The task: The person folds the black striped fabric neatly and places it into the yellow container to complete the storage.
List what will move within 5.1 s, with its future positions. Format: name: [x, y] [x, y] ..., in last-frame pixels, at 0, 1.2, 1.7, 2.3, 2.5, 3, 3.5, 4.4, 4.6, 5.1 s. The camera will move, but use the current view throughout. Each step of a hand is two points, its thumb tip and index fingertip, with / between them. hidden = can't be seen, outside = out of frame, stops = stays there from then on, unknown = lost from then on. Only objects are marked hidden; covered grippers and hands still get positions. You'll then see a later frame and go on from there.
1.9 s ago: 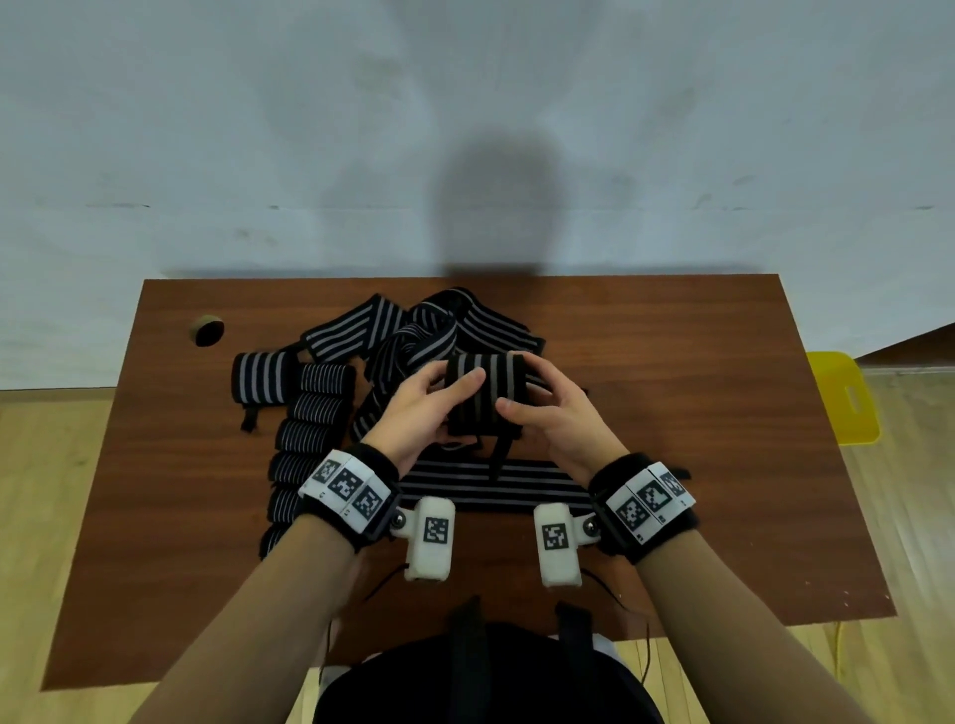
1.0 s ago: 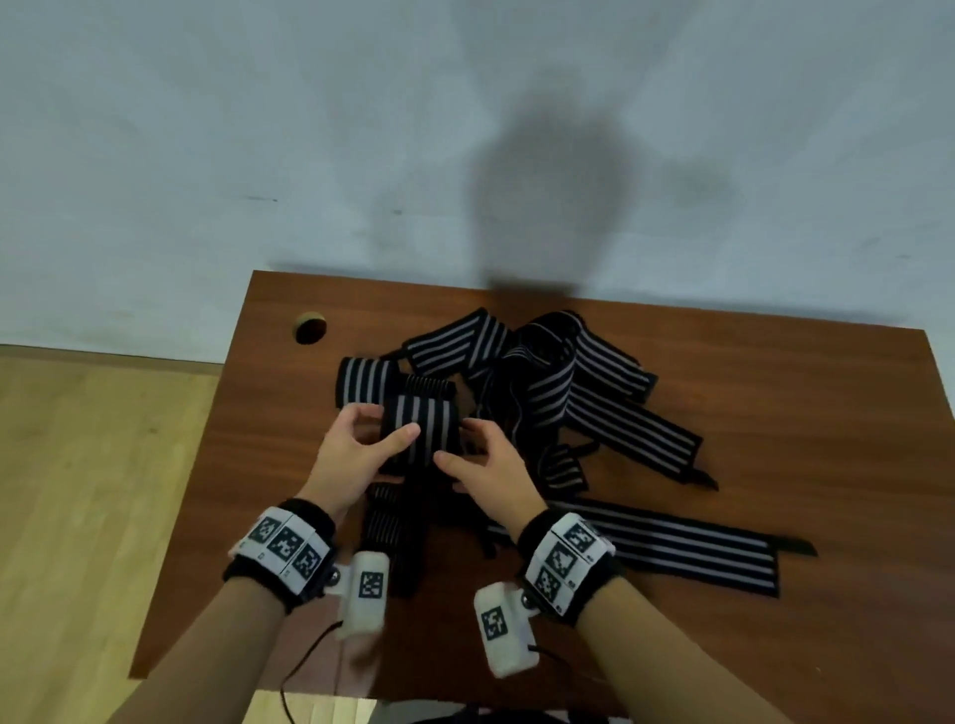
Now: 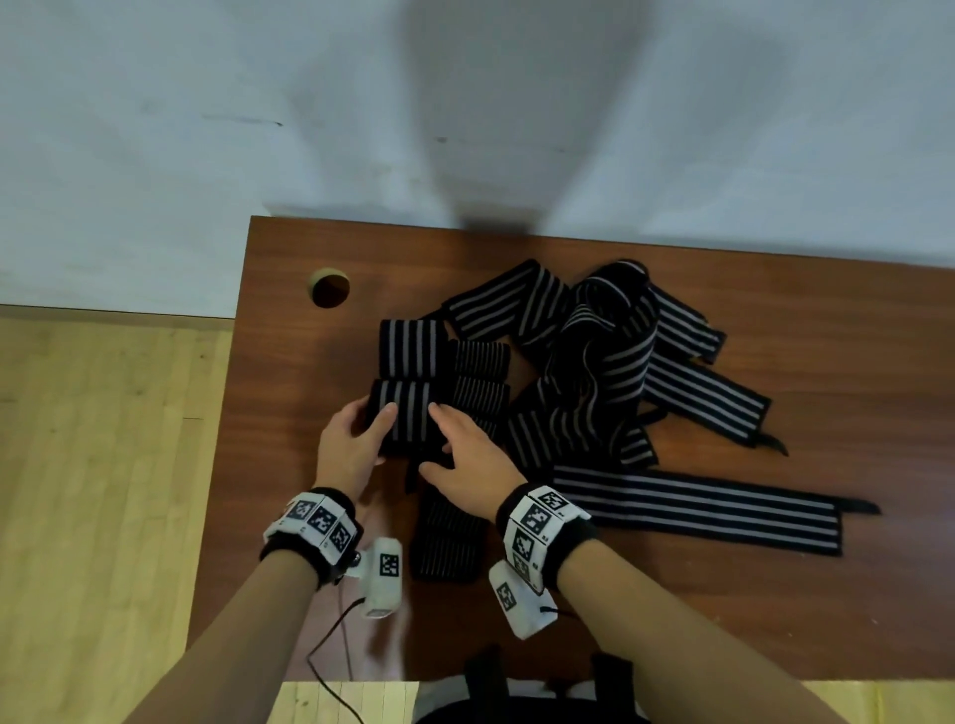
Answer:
black striped strap: [679, 505] [670, 503] [673, 512] [696, 506] [699, 514] [700, 521] [726, 522] [720, 530] [726, 553] [713, 490]
black striped strap: [612, 358] [612, 358] [612, 358] [705, 378] [791, 408] [937, 429] outside [787, 524] [766, 515] [741, 499]
left hand: [389, 403]/[377, 396] [660, 467]/[628, 470] [601, 468]/[614, 441] [656, 437]/[673, 411] [679, 424]/[673, 355] [684, 417]/[675, 387] [721, 471]/[708, 432] [759, 452]/[717, 441] [748, 456]/[716, 435] [695, 427]/[660, 416]
right hand: [419, 461]/[430, 402] [670, 527]/[659, 451] [654, 430]/[665, 364] [719, 402]/[736, 398] [796, 393]/[846, 406] outside outside [824, 506]/[834, 493] [830, 459]/[804, 446] [833, 436]/[796, 434]

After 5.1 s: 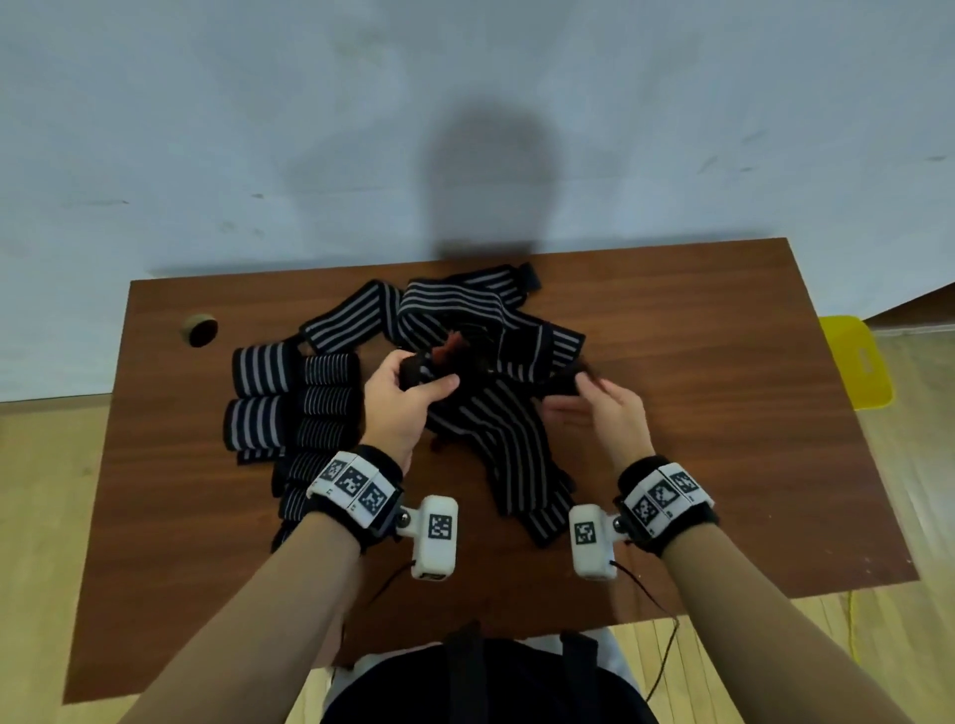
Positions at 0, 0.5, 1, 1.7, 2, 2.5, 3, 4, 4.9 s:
black striped strap: [480, 433] [476, 456] [469, 449] [485, 453] [462, 412] [420, 438] [434, 501] [468, 465] [432, 403]
black striped strap: [515, 440] [512, 464] [508, 466] [529, 483] [516, 480] [499, 468] [487, 480] [499, 416] [448, 380]
left hand: [455, 383]/[430, 380] [490, 380]/[467, 376] [456, 389]/[418, 397] [486, 386]/[515, 400] [460, 375]/[435, 346] [407, 342]/[421, 336] [448, 385]/[476, 384] [506, 416]/[504, 382] [455, 448]/[479, 409]
right hand: [584, 376]/[567, 382] [481, 402]/[481, 370] [503, 416]/[493, 397] [528, 424]/[511, 400] [524, 399]/[517, 377] [509, 397]/[511, 384] [498, 385]/[502, 387] [511, 338]/[496, 336] [524, 411]/[492, 400]

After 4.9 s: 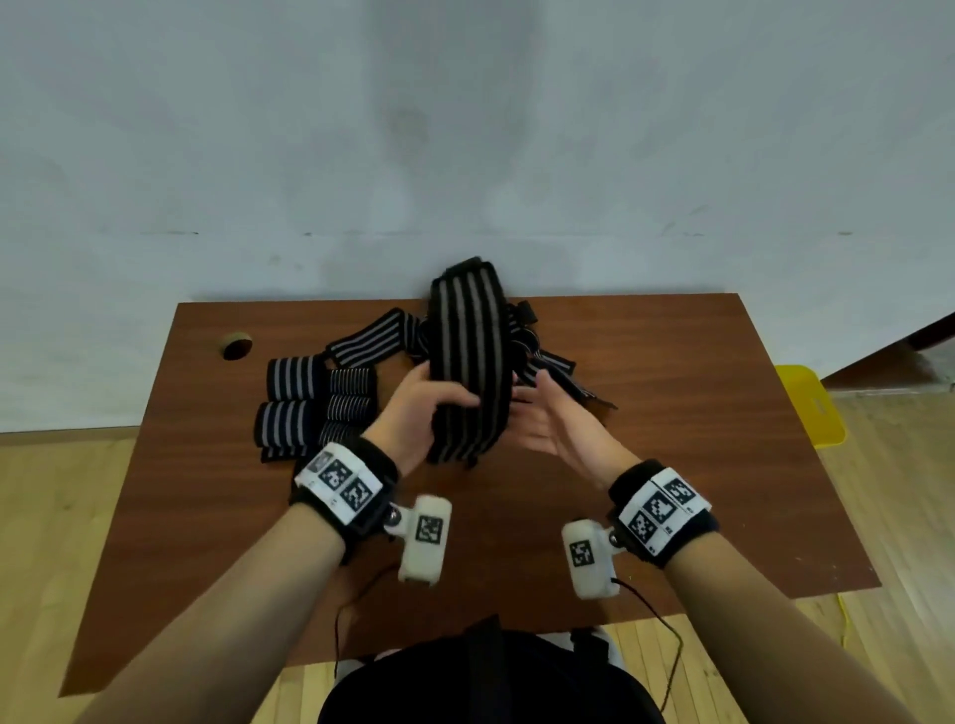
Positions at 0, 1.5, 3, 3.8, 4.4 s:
black striped strap: [460, 373] [519, 480] [525, 439] stops
black striped strap: [473, 355] [523, 466] [522, 455] stops
black striped strap: [453, 325] [453, 325] [469, 287] [487, 409] [513, 422]
left hand: [477, 408]/[497, 379] [433, 451]/[396, 480] [462, 321]/[460, 309] [415, 417]/[424, 417] [397, 418]/[404, 433]
right hand: [536, 368]/[504, 384] [561, 404]/[564, 384] [496, 269]/[503, 279] [553, 404]/[562, 385] [600, 421]/[592, 400]

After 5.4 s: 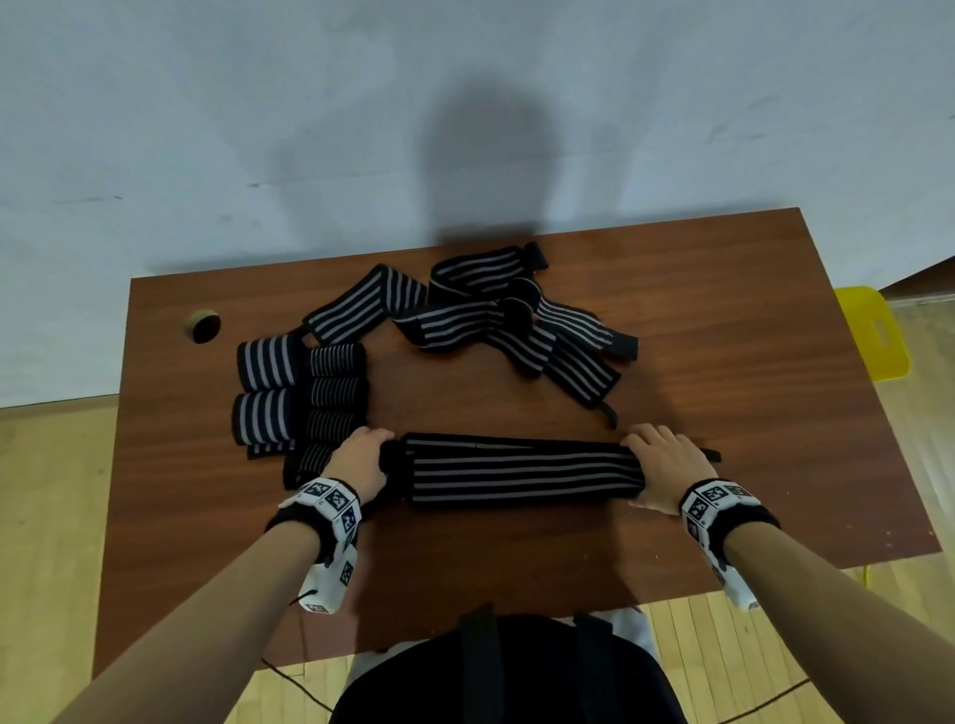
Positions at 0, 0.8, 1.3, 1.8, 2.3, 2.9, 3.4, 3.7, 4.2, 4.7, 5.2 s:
black striped strap: [522, 451] [522, 451] [522, 451] [522, 451] [522, 451] [522, 451] [522, 451] [522, 451] [522, 451] [508, 468] [510, 463]
black striped strap: [522, 475] [527, 472] [533, 479] [531, 475] [545, 490] [551, 485] [550, 486] [547, 488] [528, 485] [525, 481] [518, 470]
left hand: [378, 470]/[392, 437] [386, 458]/[392, 449] [403, 463]/[392, 445] [381, 475]/[385, 451] [374, 471]/[392, 459] [371, 477]/[399, 461] [376, 466]/[394, 446] [388, 465]/[408, 447] [395, 521]/[394, 476] [393, 483]/[393, 461] [387, 456]/[380, 457]
right hand: [620, 494]/[617, 440] [631, 483]/[635, 439] [621, 497]/[635, 445] [638, 487]/[636, 435] [629, 500]/[638, 463] [700, 480]/[688, 455] [765, 455]/[715, 459] [628, 438]/[632, 436] [523, 504]/[505, 452] [532, 496]/[518, 452] [538, 457]/[541, 440]

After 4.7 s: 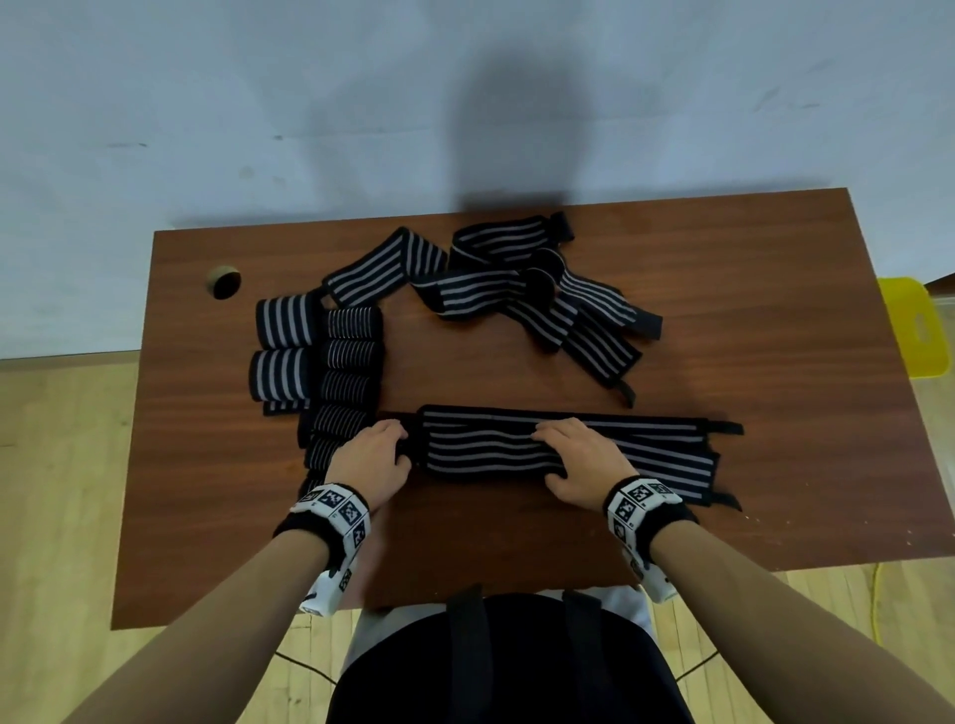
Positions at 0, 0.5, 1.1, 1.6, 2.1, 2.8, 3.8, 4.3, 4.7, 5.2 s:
black striped strap: [522, 436] [524, 432] [528, 439] [531, 440] [526, 443] [521, 439] [572, 409] [530, 285] [484, 217] [486, 330]
black striped strap: [537, 454] [531, 442] [534, 451] [536, 453] [534, 455] [522, 441] [568, 402] [524, 282] [483, 215] [487, 325]
left hand: [405, 448]/[406, 427] [401, 420]/[393, 421] [398, 413]/[386, 419] [399, 420]/[400, 407] [400, 413]/[403, 412] [483, 383]/[485, 380] [544, 308]/[558, 293] [524, 153]/[527, 147] [455, 54]/[466, 69] [499, 237]/[499, 229]
right hand: [543, 470]/[531, 425] [552, 431]/[556, 415] [566, 442]/[577, 406] [579, 438]/[582, 406] [578, 437]/[579, 408] [477, 395]/[482, 380] [576, 305]/[574, 294] [524, 301]/[524, 264] [491, 348]/[484, 319] [559, 262]/[559, 232]

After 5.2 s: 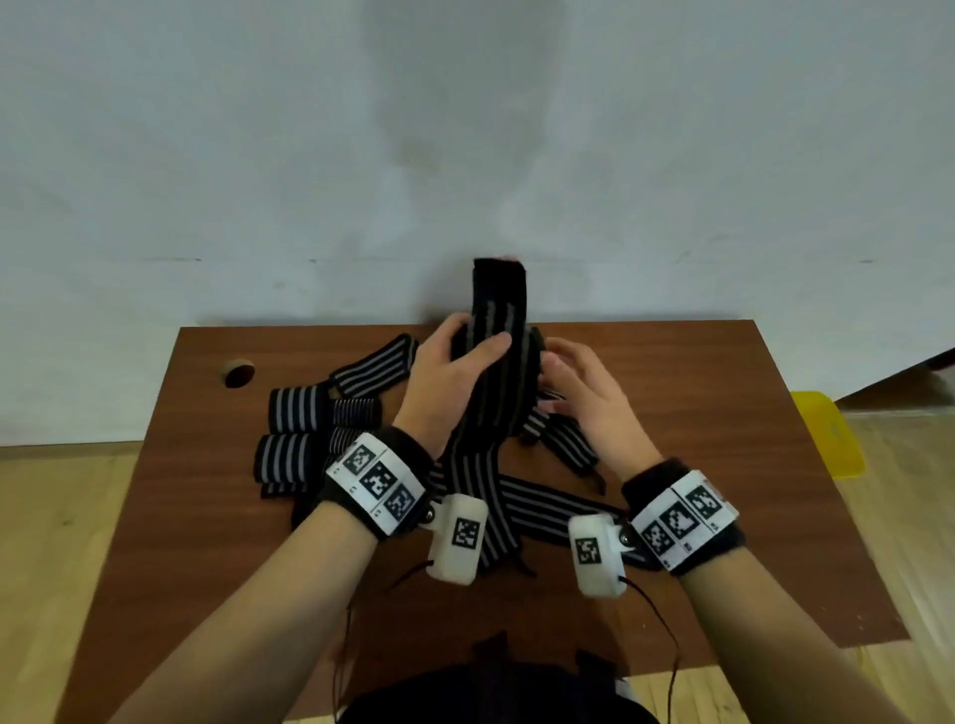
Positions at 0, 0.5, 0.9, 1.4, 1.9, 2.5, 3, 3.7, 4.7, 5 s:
black striped strap: [497, 403] [509, 449] [509, 453] [509, 464] [510, 477] [508, 436] [475, 353] [498, 428] [498, 484] [495, 487]
black striped strap: [492, 403] [504, 449] [505, 453] [504, 464] [505, 477] [503, 436] [470, 353] [493, 428] [495, 484] [492, 487]
left hand: [504, 339]/[502, 334] [508, 404]/[513, 400] [512, 404]/[520, 400] [514, 417]/[521, 408] [518, 438]/[527, 427] [487, 383]/[491, 403] [410, 233]/[423, 266] [490, 366]/[505, 360] [489, 411]/[506, 402] [488, 411]/[505, 405]
right hand: [547, 357]/[543, 338] [520, 387]/[521, 378] [529, 393]/[525, 386] [526, 392]/[517, 384] [533, 407]/[522, 392] [531, 377]/[516, 372] [472, 447]/[467, 430] [529, 372]/[523, 347] [518, 426]/[508, 405] [517, 429]/[506, 409]

